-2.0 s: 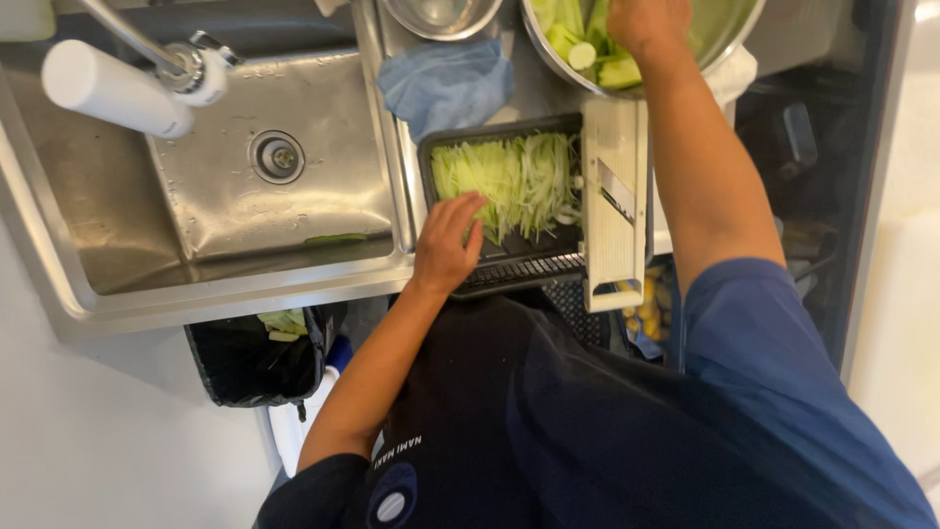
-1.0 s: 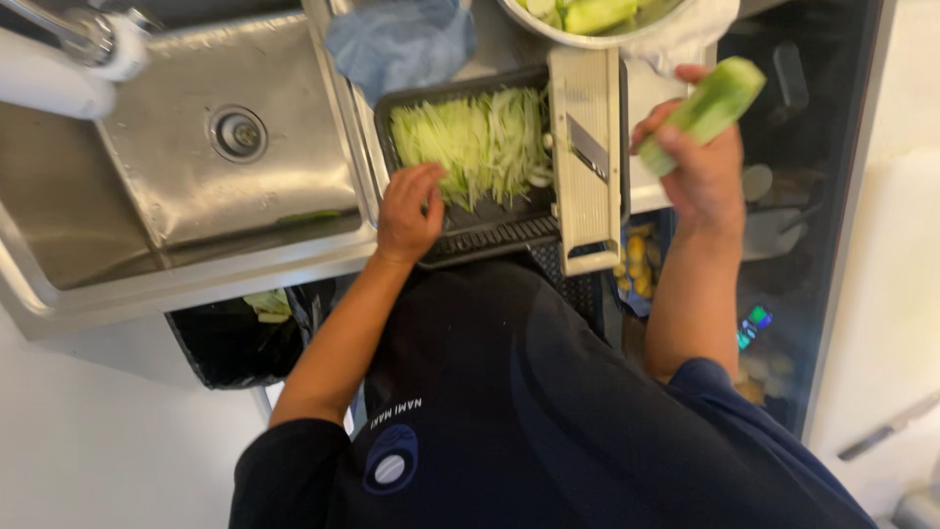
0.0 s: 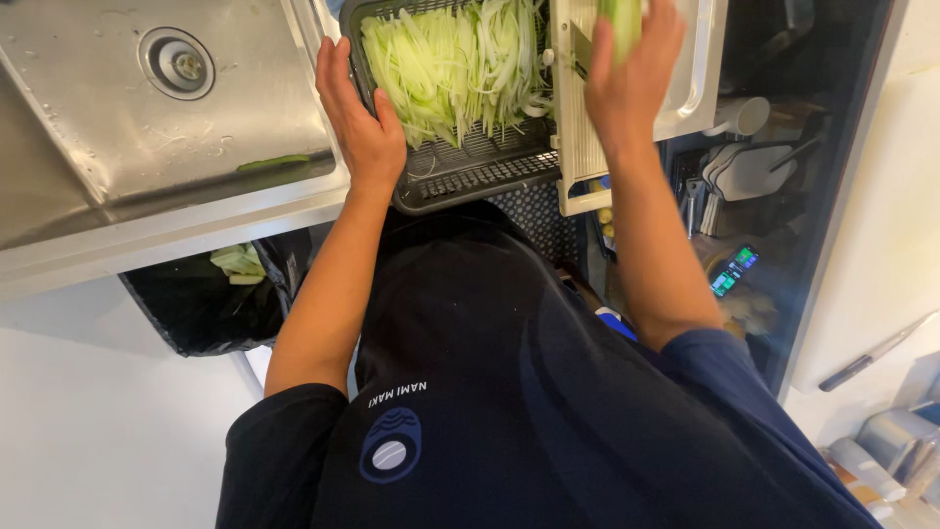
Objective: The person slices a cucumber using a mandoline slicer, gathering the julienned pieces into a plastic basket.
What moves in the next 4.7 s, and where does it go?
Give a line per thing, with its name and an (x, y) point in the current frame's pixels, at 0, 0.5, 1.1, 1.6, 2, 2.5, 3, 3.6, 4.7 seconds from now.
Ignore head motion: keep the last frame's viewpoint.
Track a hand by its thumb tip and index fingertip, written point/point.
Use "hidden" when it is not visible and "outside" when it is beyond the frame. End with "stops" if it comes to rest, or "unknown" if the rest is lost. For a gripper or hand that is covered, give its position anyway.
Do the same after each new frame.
peeled pale green cucumber piece: (617, 78) (616, 6) outside (625, 124) (600, 13) (618, 123) (619, 85) (620, 36) outside

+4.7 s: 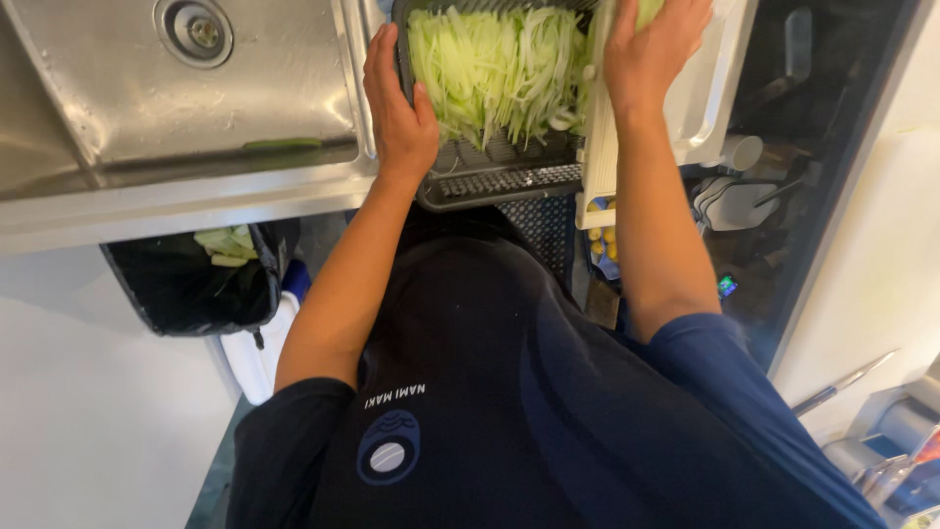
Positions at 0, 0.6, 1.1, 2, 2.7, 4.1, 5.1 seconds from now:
peeled pale green cucumber piece: (648, 12) (659, 102) (672, 42) (624, 153) (664, 120) (628, 128) (638, 159)
right hand: outside (642, 102)/(673, 77) (654, 35)/(682, 15) (619, 137)/(637, 123) (686, 102)/(688, 86) (622, 120)/(640, 104) (633, 139)/(647, 127)

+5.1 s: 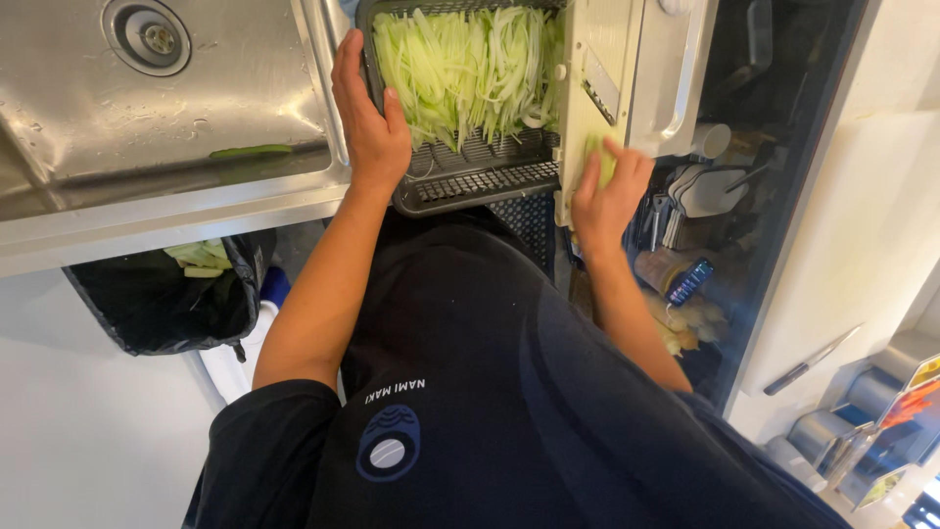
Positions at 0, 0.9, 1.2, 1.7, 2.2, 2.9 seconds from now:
peeled pale green cucumber piece: (602, 163) (625, 152) (606, 130) (414, 192) hidden hidden
left hand: (387, 92)/(355, 39) (386, 91)/(357, 32) (387, 89)/(356, 32) (360, 219)/(322, 182) (175, 346)/(122, 369) (537, 104)/(577, 71)
right hand: (597, 144)/(609, 131) (655, 127)/(645, 117) (601, 114)/(613, 108) (421, 160)/(417, 145) (478, 208)/(480, 180) (622, 196)/(675, 155)

